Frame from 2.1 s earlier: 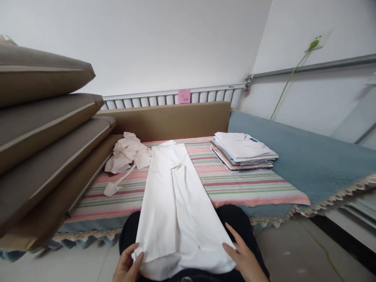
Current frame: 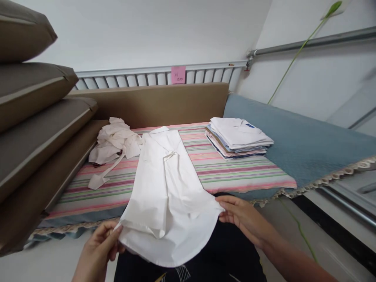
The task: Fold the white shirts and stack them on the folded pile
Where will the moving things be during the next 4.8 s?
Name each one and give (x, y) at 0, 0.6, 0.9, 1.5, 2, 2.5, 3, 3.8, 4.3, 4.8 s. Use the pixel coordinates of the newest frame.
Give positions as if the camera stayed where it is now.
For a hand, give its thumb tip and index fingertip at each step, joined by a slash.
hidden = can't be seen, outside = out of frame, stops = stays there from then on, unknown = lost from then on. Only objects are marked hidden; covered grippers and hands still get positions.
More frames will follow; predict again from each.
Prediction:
white collared shirt: (168, 194) (164, 164) (165, 164) (165, 164) (169, 168) (170, 170) (169, 172) (168, 171) (169, 172) (171, 170)
left hand: (123, 224)/(120, 227) (138, 154)/(136, 154) (134, 175)/(131, 175) (140, 185)/(133, 192) (142, 197)/(138, 200) (144, 168)/(142, 172) (144, 167)/(142, 170) (149, 160)/(146, 161) (165, 156)/(166, 155) (153, 176)/(153, 174)
right hand: (218, 201)/(215, 201) (190, 148)/(189, 148) (199, 168)/(199, 168) (195, 174)/(199, 177) (204, 182)/(206, 183) (191, 158)/(191, 158) (193, 158)/(193, 158) (192, 155)/(192, 156) (194, 155)/(193, 153) (193, 156)/(193, 158)

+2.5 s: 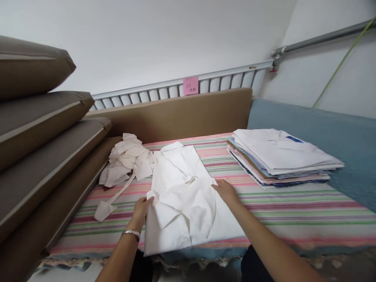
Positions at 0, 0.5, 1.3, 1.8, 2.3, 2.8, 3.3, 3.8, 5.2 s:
left hand: (154, 197)/(152, 200) (155, 194)/(153, 197) (160, 186)/(157, 187) (180, 182)/(181, 179) (165, 212)/(165, 207) (160, 218)/(154, 215) (161, 222)/(156, 219) (163, 220)/(158, 217) (152, 194)/(153, 198)
right hand: (213, 185)/(213, 183) (216, 184)/(215, 184) (214, 179)/(213, 180) (217, 179)/(215, 176) (216, 182)/(216, 184) (202, 198)/(207, 202) (202, 207)/(207, 214) (191, 189)/(190, 183) (182, 190)/(180, 184)

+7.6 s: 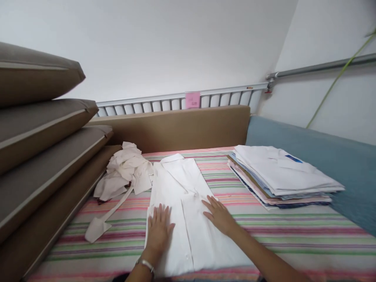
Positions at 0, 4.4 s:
white collared shirt: (186, 215) (206, 239)
right hand: (207, 213)/(205, 201) (255, 219)/(248, 217)

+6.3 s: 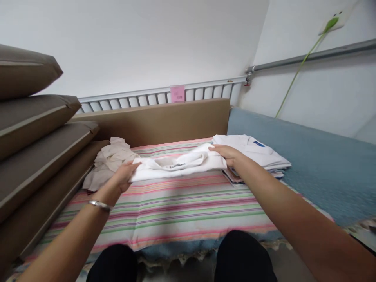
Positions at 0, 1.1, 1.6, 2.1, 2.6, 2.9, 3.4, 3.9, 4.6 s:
white collared shirt: (176, 164) (174, 202) (176, 200) (176, 203) (176, 203) (178, 204) (179, 205) stops
right hand: (208, 150)/(204, 147) (217, 213)/(216, 210) (211, 200)/(213, 198) unknown

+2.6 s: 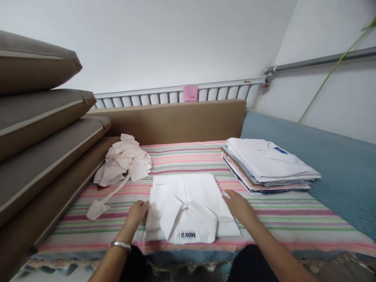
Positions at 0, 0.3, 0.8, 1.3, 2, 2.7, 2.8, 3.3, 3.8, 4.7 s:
left hand: (150, 202)/(149, 207) (153, 178)/(155, 183) (156, 174)/(153, 179) (160, 174)/(156, 178) (155, 180)/(156, 178) (158, 180)/(159, 180) (158, 181)/(159, 180) (157, 188)/(154, 190) (162, 187)/(161, 189) (154, 179)/(156, 182)
right hand: (224, 197)/(225, 191) (205, 183)/(206, 174) (205, 185)/(206, 178) (205, 185)/(207, 178) (205, 186)/(207, 179) (205, 186)/(206, 179) (206, 186)/(206, 179) (205, 185)/(206, 179) (205, 184)/(206, 177) (221, 178)/(218, 175)

